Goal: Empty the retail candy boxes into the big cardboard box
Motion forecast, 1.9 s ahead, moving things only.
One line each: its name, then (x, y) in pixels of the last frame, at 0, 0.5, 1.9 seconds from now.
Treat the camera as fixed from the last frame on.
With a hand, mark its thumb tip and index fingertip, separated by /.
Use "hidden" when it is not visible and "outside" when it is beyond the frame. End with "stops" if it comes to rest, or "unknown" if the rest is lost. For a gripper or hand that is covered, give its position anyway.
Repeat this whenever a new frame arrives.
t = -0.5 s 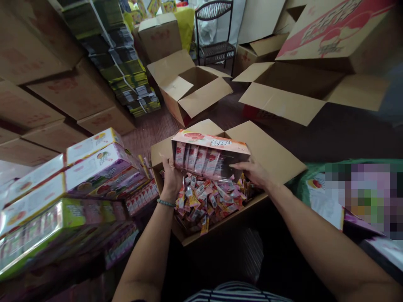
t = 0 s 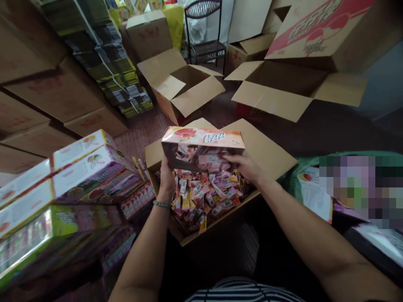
orange grapefruit candy box: (203, 146) (208, 144) (287, 104)
bunch of pink candy packets: (200, 162) (206, 180) hidden
left hand: (160, 154)/(173, 147) (166, 154)/(181, 150) (237, 190)/(230, 188)
right hand: (229, 152)/(228, 142) (235, 155)/(242, 132) (320, 119)/(325, 117)

